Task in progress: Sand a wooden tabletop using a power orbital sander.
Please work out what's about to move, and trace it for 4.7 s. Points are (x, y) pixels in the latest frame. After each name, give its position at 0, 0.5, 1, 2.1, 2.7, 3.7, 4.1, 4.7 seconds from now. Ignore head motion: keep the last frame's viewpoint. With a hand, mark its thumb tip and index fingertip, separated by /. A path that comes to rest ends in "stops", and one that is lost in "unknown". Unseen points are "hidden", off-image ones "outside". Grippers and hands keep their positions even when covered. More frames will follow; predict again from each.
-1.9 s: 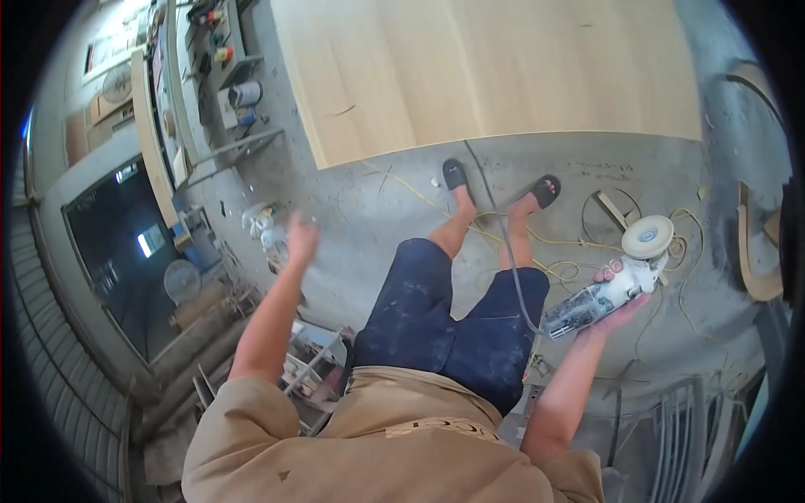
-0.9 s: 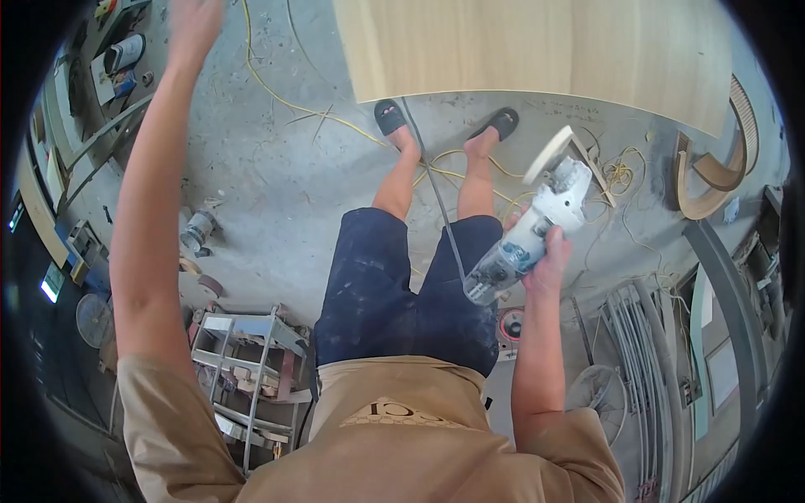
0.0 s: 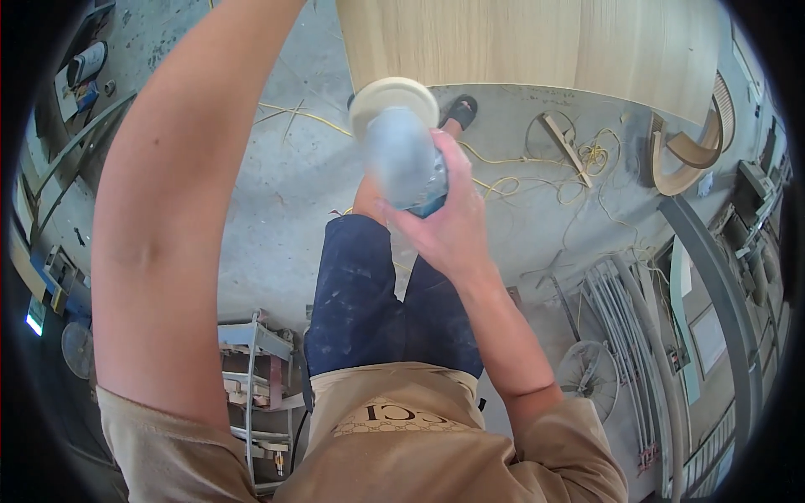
corded angle grinder with round sanding pad: (405, 153) (528, 163) (416, 145) (558, 153) (492, 127) (584, 125) (657, 149) (650, 141)
right hand: (380, 209)/(432, 132) (501, 168)/(564, 138) (396, 193)/(452, 120) (535, 165)/(587, 130) (473, 171)/(528, 114) (571, 163)/(603, 117) (648, 155)/(671, 140) (640, 160)/(662, 136)

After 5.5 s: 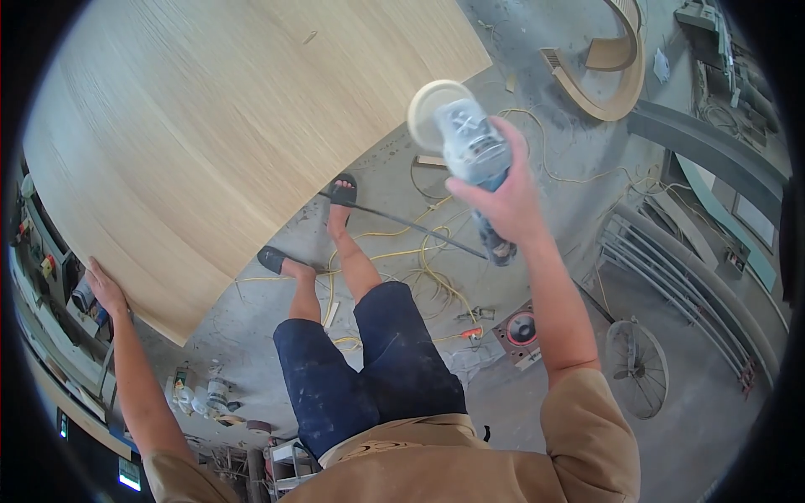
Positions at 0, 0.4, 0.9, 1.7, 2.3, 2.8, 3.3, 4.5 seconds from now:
corded angle grinder with round sanding pad: (475, 153) (526, 133) (491, 149) (524, 134) (354, 228) (277, 290) (347, 253) (226, 346)
left hand: (90, 259)/(94, 260) (91, 256)/(97, 258) (90, 261)/(96, 263) (90, 260)/(96, 263) (91, 254)/(98, 257) (95, 244)/(100, 247) (96, 238)/(102, 247) (116, 221)/(103, 206)
right hand: (456, 183)/(493, 120) (507, 133)/(544, 99) (468, 176)/(509, 119) (506, 135)/(544, 102) (343, 271)/(380, 199) (287, 324)/(294, 261) (327, 277)/(371, 219) (237, 369)/(233, 330)

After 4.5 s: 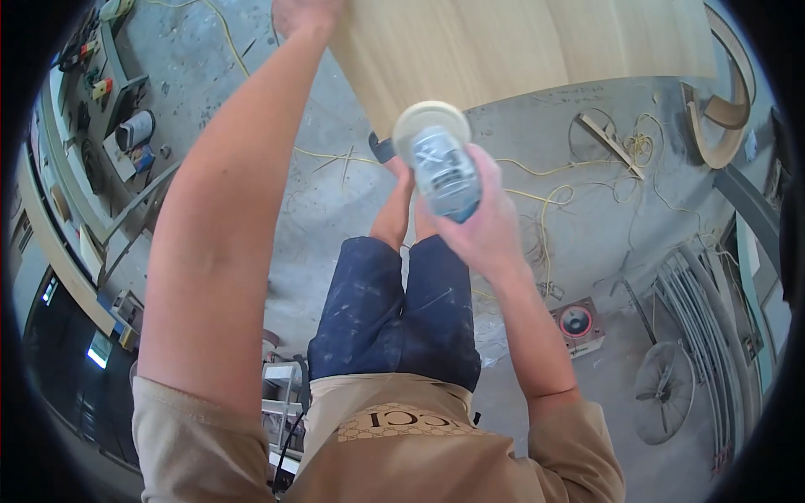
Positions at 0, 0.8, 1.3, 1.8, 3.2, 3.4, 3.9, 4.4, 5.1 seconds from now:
corded angle grinder with round sanding pad: (441, 169) (449, 162) (485, 144) (613, 125) (398, 245) (315, 235) (266, 134) outside outside
left hand: outside outside outside outside/(252, 1) outside outside unknown
right hand: (432, 210)/(476, 147) (440, 204)/(487, 142) (468, 184)/(518, 132) (599, 134)/(631, 114) (390, 240)/(450, 262) (293, 227)/(367, 250) (235, 116)/(308, 148) outside (210, 7)/(287, 14)

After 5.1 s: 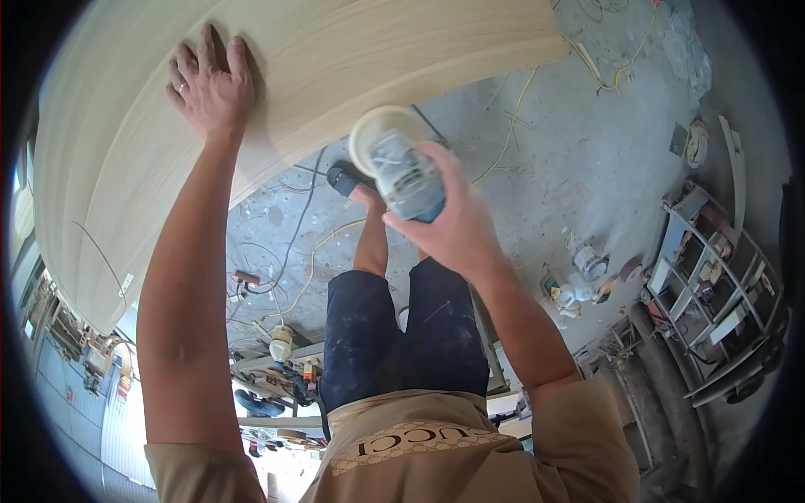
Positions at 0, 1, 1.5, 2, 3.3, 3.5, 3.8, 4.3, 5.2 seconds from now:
corded angle grinder with round sanding pad: (402, 171) (535, 124) (583, 126) (547, 115) (250, 240) (308, 216) (381, 201) (353, 189) (375, 181)
left hand: (237, 42)/(200, 26) (227, 51)/(193, 36) (222, 52)/(189, 38) (221, 54)/(189, 41) (137, 151)/(123, 129) unknown
right hand: (396, 217)/(429, 145) (512, 145)/(557, 104) (563, 123)/(598, 99) (529, 137)/(567, 98) (255, 272)/(266, 218) (297, 247)/(334, 189) (347, 209)/(409, 161) (331, 222)/(386, 163) (352, 208)/(406, 151)

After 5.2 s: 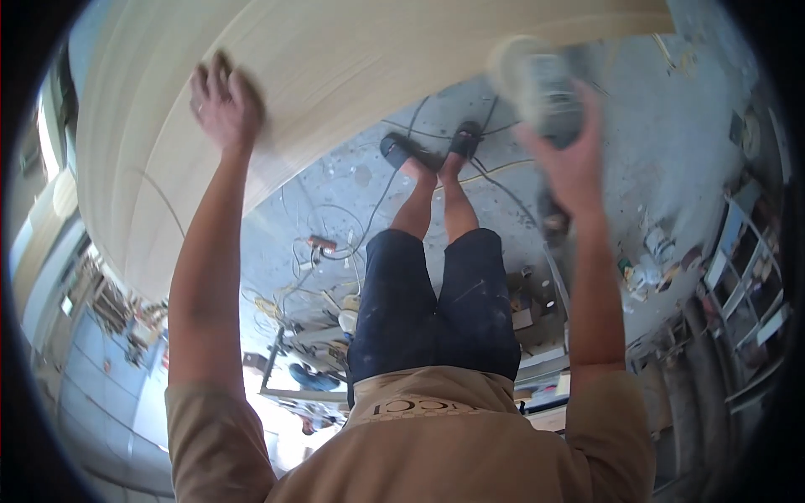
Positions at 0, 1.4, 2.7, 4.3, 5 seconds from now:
corded angle grinder with round sanding pad: (546, 107) (253, 244) (397, 192) (557, 134) (396, 248)
left hand: (237, 72)/(218, 52) (172, 218)/(172, 211) (212, 207)/(183, 186) (237, 213)/(185, 168) (284, 230)/(245, 206)
right hand: (524, 130)/(571, 85) (260, 267)/(263, 226) (361, 193)/(423, 151) (532, 118)/(582, 100) (382, 258)/(426, 224)

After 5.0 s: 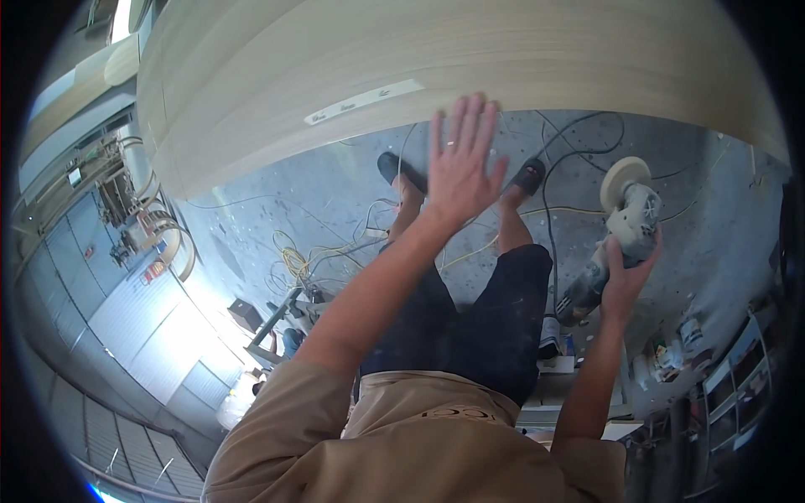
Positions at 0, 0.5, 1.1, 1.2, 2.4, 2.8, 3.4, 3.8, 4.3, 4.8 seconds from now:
corded angle grinder with round sanding pad: (621, 233) (423, 207) (361, 178) (385, 176) (518, 177) (382, 169) (372, 194) (306, 190) (270, 193) (380, 191)
left hand: (503, 160)/(486, 103) (320, 185)/(296, 151) (284, 189)/(261, 164) (285, 190)/(263, 164) (294, 195)/(262, 163) (296, 194)/(262, 161) (301, 194)/(266, 160) (273, 196)/(246, 170) (256, 202)/(233, 176) (256, 205)/(230, 175)
right hand: (613, 237)/(652, 220) (399, 225)/(452, 188) (346, 207)/(382, 161) (369, 204)/(411, 160) (487, 170)/(555, 158) (362, 193)/(405, 146) (357, 213)/(391, 165) (297, 216)/(318, 172) (263, 217)/(284, 180) (355, 196)/(404, 171)

